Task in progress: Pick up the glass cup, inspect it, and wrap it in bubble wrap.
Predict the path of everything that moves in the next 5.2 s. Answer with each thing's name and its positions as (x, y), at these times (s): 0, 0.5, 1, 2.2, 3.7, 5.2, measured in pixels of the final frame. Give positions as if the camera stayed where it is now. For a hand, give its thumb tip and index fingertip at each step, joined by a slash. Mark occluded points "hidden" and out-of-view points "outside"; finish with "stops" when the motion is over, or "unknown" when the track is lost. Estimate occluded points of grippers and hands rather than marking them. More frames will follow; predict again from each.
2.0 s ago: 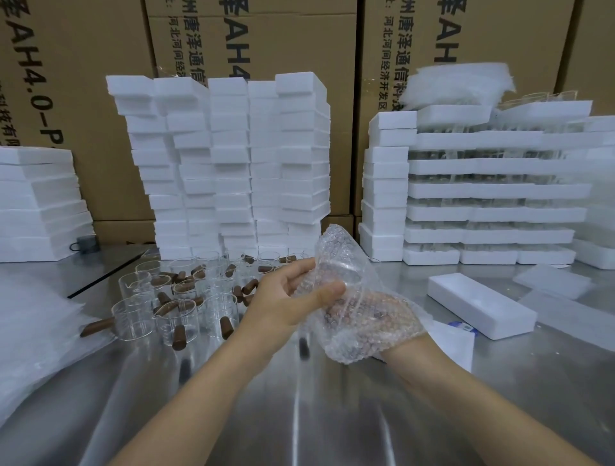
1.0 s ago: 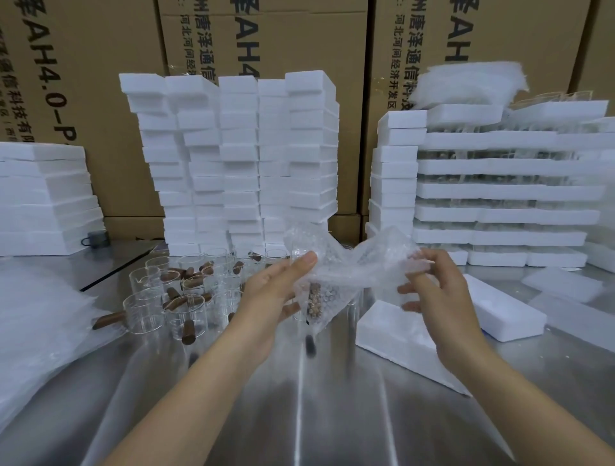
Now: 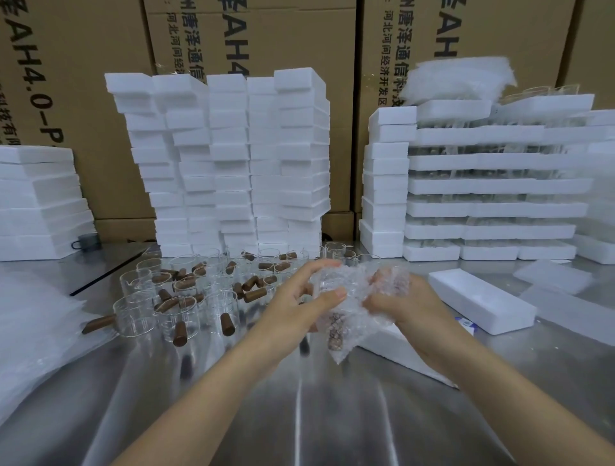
glass cup with wooden handle: (338, 303) (334, 309) (326, 315) (323, 309) (328, 307) (330, 319)
bubble wrap bag: (351, 306) (343, 311) (334, 312) (324, 309) (328, 307) (330, 318)
left hand: (346, 284)/(339, 254) (336, 286)/(339, 267) (333, 284)/(347, 303) (340, 276)/(340, 282) (351, 316)/(324, 283) (331, 335)/(325, 300)
right hand: (361, 304)/(355, 284) (354, 306)/(359, 294) (341, 306)/(349, 294) (347, 303)/(344, 293) (357, 320)/(334, 307) (361, 302)/(372, 302)

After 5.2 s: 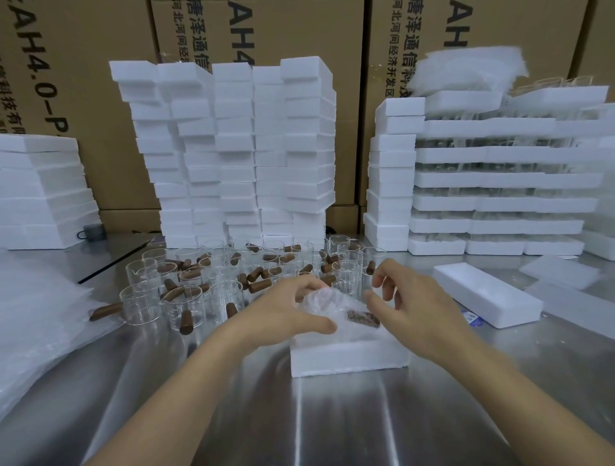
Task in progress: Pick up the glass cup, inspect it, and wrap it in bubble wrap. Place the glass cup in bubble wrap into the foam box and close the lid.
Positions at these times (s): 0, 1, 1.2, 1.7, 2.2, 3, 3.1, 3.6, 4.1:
white foam box lid: (487, 293) (487, 293) (489, 293) (453, 259) (366, 267) (352, 301) (353, 304) stops
left hand: (336, 326)/(331, 291) (331, 322)/(327, 288) (337, 319)/(331, 286) (333, 298)/(327, 266) (309, 247)/(307, 243) (300, 280)/(296, 296) (300, 282)/(296, 295) (301, 281)/(301, 290) (314, 290)/(307, 317)
right hand: (368, 293)/(379, 294) (360, 298)/(368, 306) (428, 284)/(442, 271) (458, 266)/(451, 253) (421, 235)/(399, 238) (395, 277)/(387, 289) (397, 278)/(387, 287) (386, 287)/(383, 297) (380, 288)/(376, 292)

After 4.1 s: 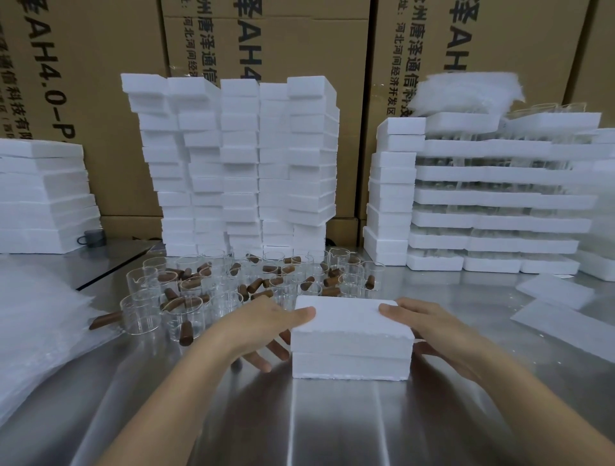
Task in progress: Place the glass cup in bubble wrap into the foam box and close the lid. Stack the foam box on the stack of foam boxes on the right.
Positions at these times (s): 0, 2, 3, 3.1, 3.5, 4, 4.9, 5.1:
white foam box base: (352, 363) hidden hidden hidden hidden hidden (397, 111) (397, 111)
white foam box lid: (353, 325) hidden hidden hidden hidden hidden (397, 93) (397, 93)

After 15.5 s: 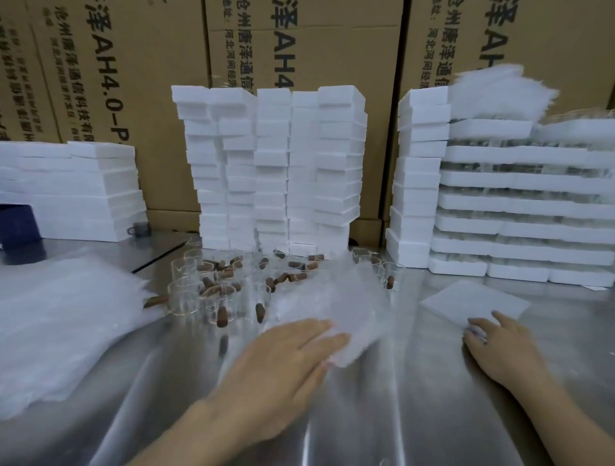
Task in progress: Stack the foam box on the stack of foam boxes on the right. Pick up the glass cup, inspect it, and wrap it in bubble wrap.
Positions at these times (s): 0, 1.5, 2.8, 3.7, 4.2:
bubble wrap bag: (332, 307) (324, 370) hidden hidden hidden
left hand: (333, 360)/(348, 327) (365, 407)/(367, 354) unknown
right hand: (471, 331)/(470, 318) (407, 331)/(402, 321) unknown

